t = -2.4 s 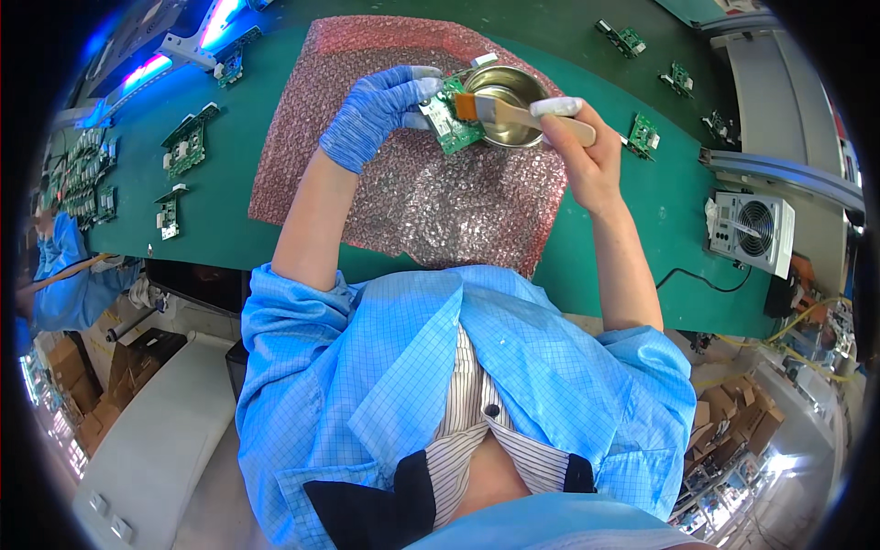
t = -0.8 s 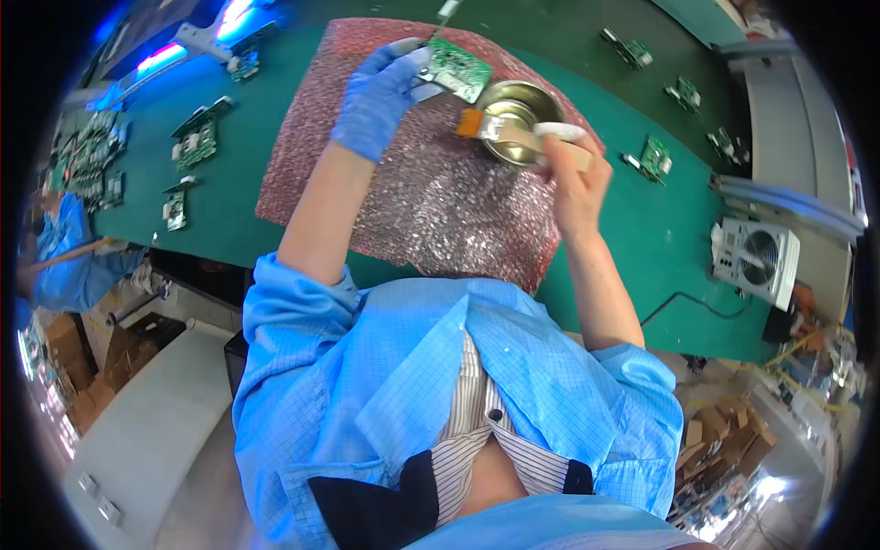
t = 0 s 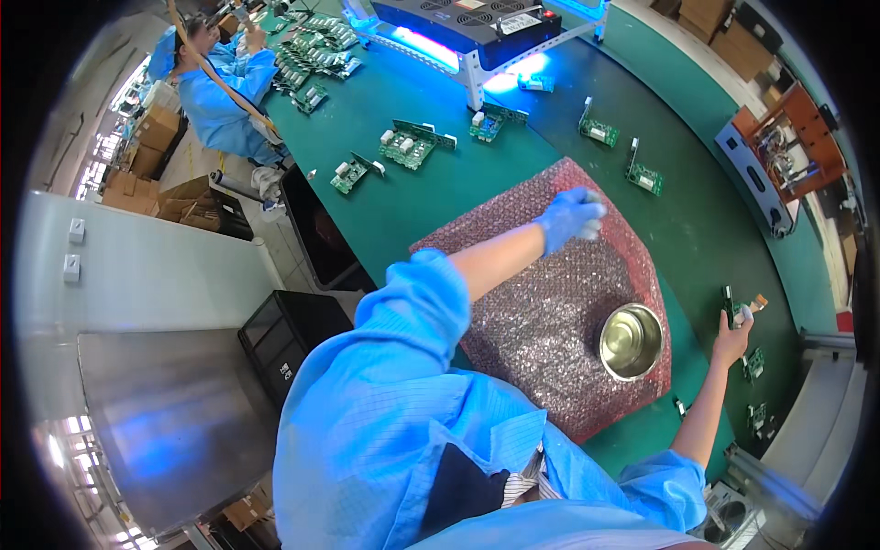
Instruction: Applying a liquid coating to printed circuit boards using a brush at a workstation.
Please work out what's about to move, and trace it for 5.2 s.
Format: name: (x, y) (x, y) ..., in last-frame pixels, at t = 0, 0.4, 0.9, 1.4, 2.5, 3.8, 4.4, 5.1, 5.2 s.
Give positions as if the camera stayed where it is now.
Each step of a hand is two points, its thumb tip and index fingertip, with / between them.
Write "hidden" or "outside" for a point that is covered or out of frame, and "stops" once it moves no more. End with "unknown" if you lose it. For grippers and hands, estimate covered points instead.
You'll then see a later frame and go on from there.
wooden-handled brush: (748, 309) (744, 296) (748, 288) (635, 256) (655, 327) (643, 364) (679, 397) (642, 365) (636, 377)
green circuit board: (736, 313) (739, 305) (725, 282) (595, 259) (549, 214) (585, 287) (606, 317) (600, 350) (605, 338)
left hand: (602, 209)/(601, 203) (517, 230)/(519, 225) (575, 258)/(576, 246) (603, 277)/(613, 264) (540, 228)/(537, 208) (557, 256)/(565, 244) (597, 273)/(605, 271) (608, 310)/(615, 304) (607, 302)/(616, 295)
right hand: (727, 314)/(744, 309) (730, 312)/(737, 299) (730, 298)/(744, 288) (605, 292)/(625, 270) (656, 350)/(668, 345) (658, 366)/(654, 362) (694, 405)/(689, 396) (653, 378)/(651, 367) (649, 385)/(646, 375)

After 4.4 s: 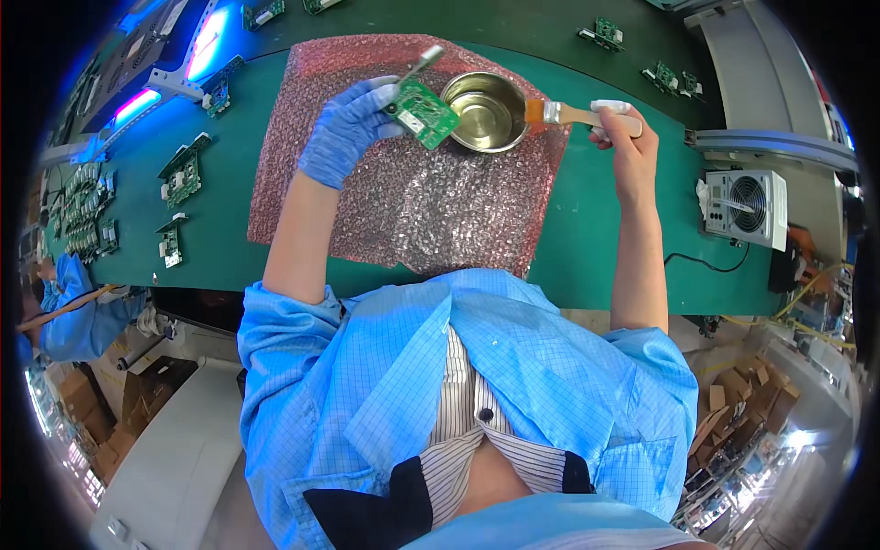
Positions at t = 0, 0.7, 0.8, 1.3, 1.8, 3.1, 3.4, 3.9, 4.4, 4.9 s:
wooden-handled brush: (580, 117) (503, 117) (509, 132) (473, 132) (501, 139) (565, 41) (569, 8) outside (364, 41) (470, 53)
green circuit board: (424, 113) (444, 143) (438, 128) (433, 127) (431, 125) (348, 14) (302, 20) stops
green circuit board: (605, 34) (605, 34) (605, 34) (605, 34) (605, 34) (605, 34) (551, 6) (533, 5) (301, 99) (305, 151)
left hand: (383, 92)/(397, 84) (422, 107)/(433, 98) (414, 101)/(425, 90) (411, 100)/(417, 88) (405, 100)/(412, 84) (346, 3)/(335, 7) (334, 49)/(327, 47) (317, 122)/(314, 114) (378, 80)/(368, 68) (357, 118)/(316, 109)
right hand: (602, 111)/(591, 108) (525, 117)/(517, 111) (527, 126)/(520, 123) (489, 134)/(483, 124) (518, 132)/(509, 130) (568, 46)/(569, 45) (560, 23)/(567, 15) (545, 22)/(545, 6) (370, 82)/(370, 58) (482, 72)/(484, 59)

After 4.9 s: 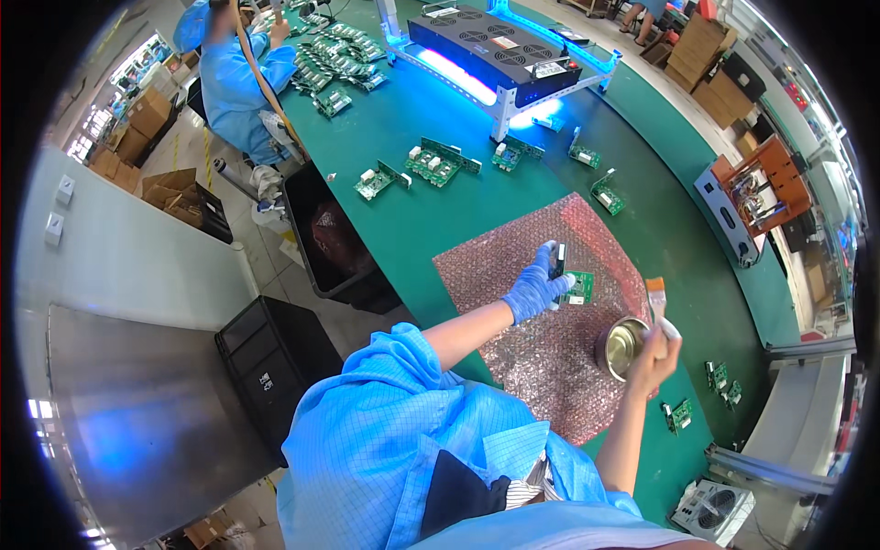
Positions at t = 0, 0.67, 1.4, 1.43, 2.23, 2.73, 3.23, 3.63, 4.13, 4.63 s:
wooden-handled brush: (657, 313) (641, 367) (668, 379) (665, 376) (632, 385) (622, 373) (623, 376) (629, 369) (636, 361) (685, 400)
green circuit board: (575, 286) (583, 294) (615, 335) (615, 339) (615, 337) (616, 342) (616, 338) (626, 323) (627, 294) (621, 207)
left hand: (572, 282)/(554, 247) (564, 284)/(559, 266) (609, 298)/(610, 297) (611, 303)/(612, 302) (608, 310)/(608, 303) (605, 312)/(607, 305) (601, 307)/(606, 298) (604, 294)/(608, 283) (605, 265)/(605, 257) (608, 189)/(603, 186)
right hand: (653, 329)/(660, 323) (649, 367)/(648, 365) (682, 387)/(678, 385) (678, 384)/(675, 381) (643, 383)/(641, 380) (627, 379)/(629, 372) (634, 375)/(631, 375) (645, 370)/(639, 370) (646, 368)/(643, 361) (674, 400)/(682, 400)

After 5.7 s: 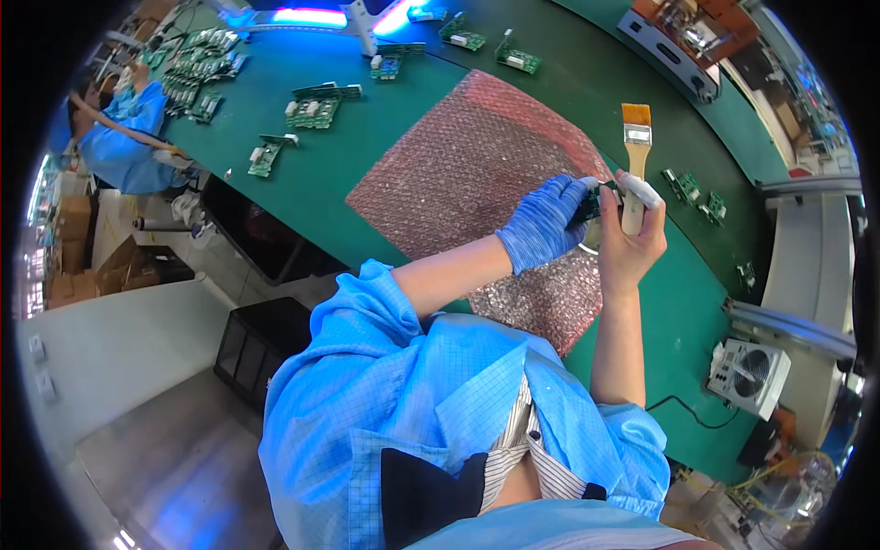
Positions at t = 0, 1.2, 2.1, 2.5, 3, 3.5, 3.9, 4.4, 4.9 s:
wooden-handled brush: (635, 165) (661, 257) (609, 242) (613, 252) (600, 223) (593, 230) (614, 230) (596, 240) (620, 209)
green circuit board: (594, 203) (556, 192) (566, 218) (564, 204) (570, 209) (568, 210) (570, 212) (573, 178) (573, 147)
left hand: (587, 223)/(590, 181) (533, 159)/(536, 161) (563, 190)/(570, 184) (560, 174)/(565, 165) (560, 177)/(562, 169) (555, 180)/(561, 170) (555, 182)/(561, 170) (546, 158)/(548, 145) (546, 124)/(546, 116)
right hand: (609, 188)/(630, 180) (677, 255)/(672, 254) (627, 253)/(625, 240) (629, 255)/(626, 248) (605, 235)/(605, 223) (601, 241)/(601, 233) (629, 241)/(623, 233) (611, 243)/(608, 240) (636, 218)/(631, 211)

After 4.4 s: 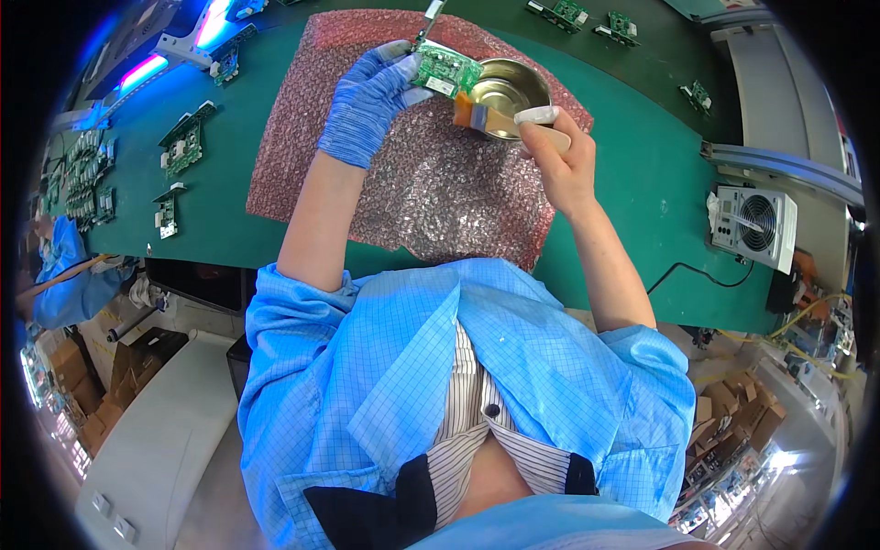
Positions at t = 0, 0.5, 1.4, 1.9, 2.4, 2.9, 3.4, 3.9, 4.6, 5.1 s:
wooden-handled brush: (510, 126) (525, 80) outside (447, 3) (548, 89) (550, 111) (584, 99) (519, 103) (494, 115) (503, 104)
green circuit board: (447, 70) (437, 37) outside stops
green circuit board: (565, 14) (565, 14) (538, 6) (404, 33) (387, 106) (423, 89) (451, 107) (466, 134) (457, 114) (463, 111)
left hand: (409, 64)/(409, 49) (397, 29)/(397, 21) (345, 51)/(347, 46) (421, 49)/(416, 37) (400, 100)/(366, 78) (387, 85)/(384, 68) (420, 78)/(430, 68) (448, 97)/(456, 84) (433, 83)/(438, 72) (433, 79)/(438, 67)
right hand: (529, 123)/(526, 121) (548, 83)/(540, 77) (546, 8)/outside (442, 43)/(447, 15) (557, 91)/(555, 85) (562, 107)/(560, 101) (607, 102)/(598, 93) (535, 102)/(529, 94) (506, 123)/(500, 112) (517, 117)/(511, 104)

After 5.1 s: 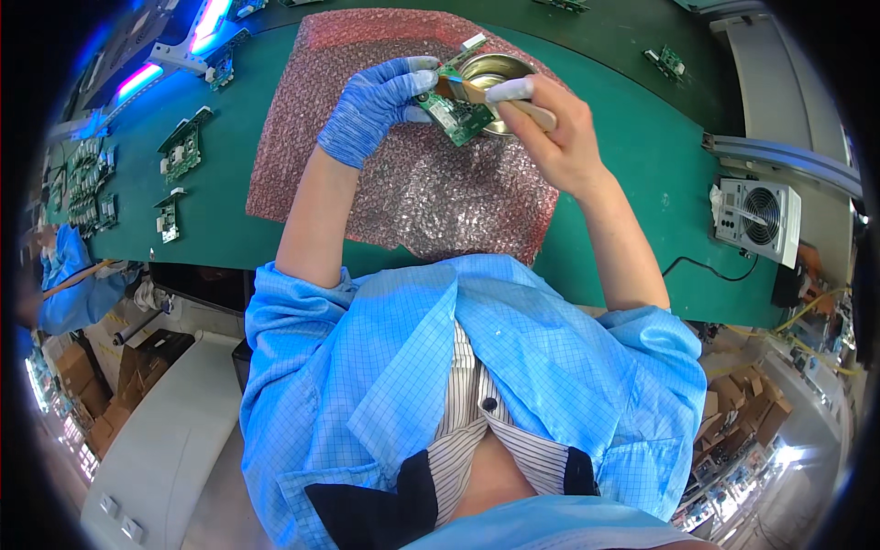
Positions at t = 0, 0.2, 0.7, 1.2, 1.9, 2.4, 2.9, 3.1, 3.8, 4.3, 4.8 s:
wooden-handled brush: (495, 100) (505, 128) (513, 120) (512, 106) (560, 6) outside outside outside (543, 108) (580, 105) (538, 93)
green circuit board: (455, 109) (439, 100) (435, 96) (428, 70) (377, 9) outside outside outside hidden hidden hidden
green circuit board: (567, 3) (567, 3) (567, 3) (567, 3) (567, 3) outside outside (361, 22) (372, 92) (403, 98) (443, 114)
left hand: (425, 77)/(431, 65) (410, 76)/(417, 63) (407, 76)/(411, 58) (397, 64)/(389, 47) outside (374, 27)/(372, 25) (458, 53)/(425, 24) (432, 62)/(398, 41) (349, 84)/(350, 70) (371, 81)/(384, 68) (424, 77)/(437, 69)
right hand: (510, 113)/(503, 100) (520, 128)/(512, 115) (533, 121)/(524, 112) (521, 106)/(519, 101) (542, 16)/(551, 11) outside outside (404, 18)/outside (558, 100)/(553, 99) (598, 96)/(588, 97) (565, 101)/(553, 87)

